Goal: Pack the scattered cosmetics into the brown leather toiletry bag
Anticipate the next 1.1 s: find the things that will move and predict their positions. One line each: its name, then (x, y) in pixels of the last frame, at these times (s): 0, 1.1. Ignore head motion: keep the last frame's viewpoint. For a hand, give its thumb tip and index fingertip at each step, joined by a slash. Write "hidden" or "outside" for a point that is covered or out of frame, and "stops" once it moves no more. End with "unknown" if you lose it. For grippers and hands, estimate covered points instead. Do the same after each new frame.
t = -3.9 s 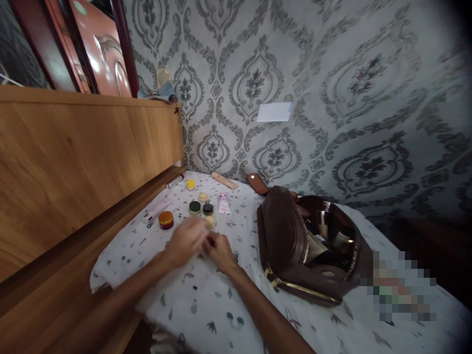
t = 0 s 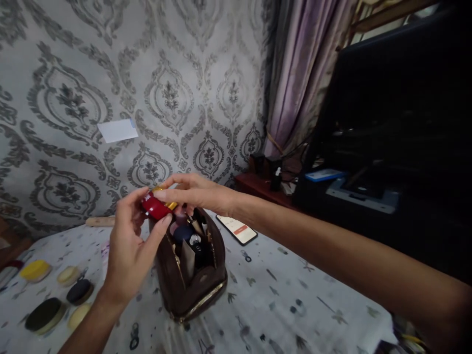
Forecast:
left hand: (166, 213)/(147, 188) (161, 262)/(169, 244)
right hand: (149, 194)/(160, 199) (169, 213)/(168, 201)

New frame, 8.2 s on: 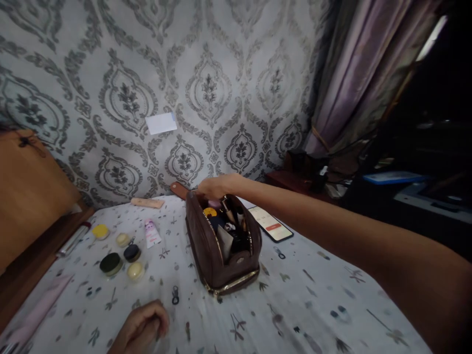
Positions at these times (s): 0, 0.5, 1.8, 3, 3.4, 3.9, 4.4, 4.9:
peach cosmetic tube: (147, 203) (147, 203) (145, 205) hidden (130, 226) stops
right hand: (205, 204)/(204, 205) (147, 299)/(158, 300) (142, 298)/(141, 309) stops

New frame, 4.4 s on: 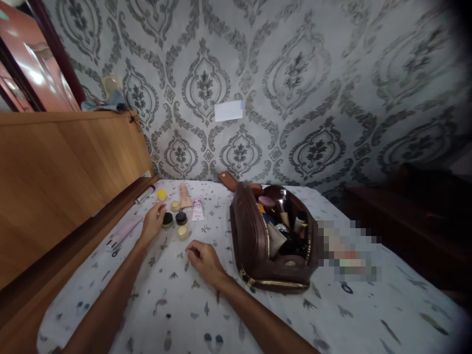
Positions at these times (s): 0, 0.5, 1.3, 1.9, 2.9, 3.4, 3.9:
left hand: (165, 207)/(168, 205) (173, 222)/(168, 210) (169, 218)/(167, 211) (146, 199)/(142, 197) (158, 198)/(157, 192) (164, 196)/(160, 195) (169, 196)/(167, 194)

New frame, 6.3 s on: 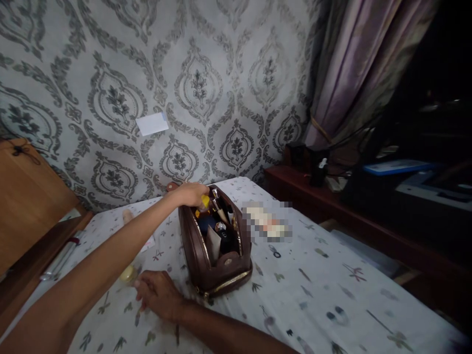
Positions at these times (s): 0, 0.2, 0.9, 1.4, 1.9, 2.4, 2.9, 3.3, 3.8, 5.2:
green jar with dark lid: (111, 266) (111, 266) (111, 266) (111, 266) (111, 266) (105, 268) (121, 263) (130, 263) (135, 254) (138, 260)
left hand: (202, 210)/(205, 201) (203, 211)/(204, 203) (206, 214)/(206, 204) (184, 195)/(193, 197) (140, 273)/(149, 271) (106, 274)/(101, 259) (120, 269)/(112, 246) (128, 274)/(118, 248) (131, 270)/(126, 252) (134, 273)/(132, 255)
right hand: (135, 284)/(139, 297) (135, 284)/(138, 298) (134, 286)/(136, 299) (134, 285)/(137, 298) (143, 280)/(141, 285) (133, 288)/(131, 285) (105, 279)/(115, 255) (113, 281)/(123, 258) (120, 269)/(124, 251) (126, 263)/(138, 253)

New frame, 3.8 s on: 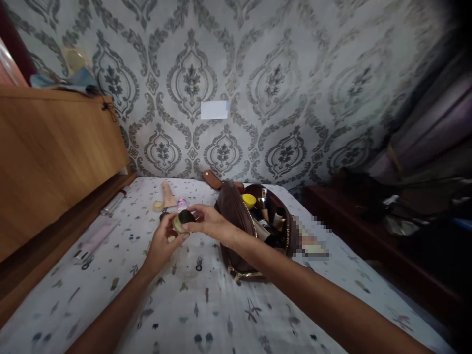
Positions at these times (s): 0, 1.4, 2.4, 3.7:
green jar with dark lid: (183, 220) (189, 228) (190, 229) (233, 178)
left hand: (188, 231)/(182, 215) (191, 234)/(184, 220) (191, 238)/(186, 221) (202, 253)/(202, 249)
right hand: (184, 227)/(184, 214) (188, 224)/(189, 220) (192, 225)/(191, 222) (228, 168)/(229, 171)

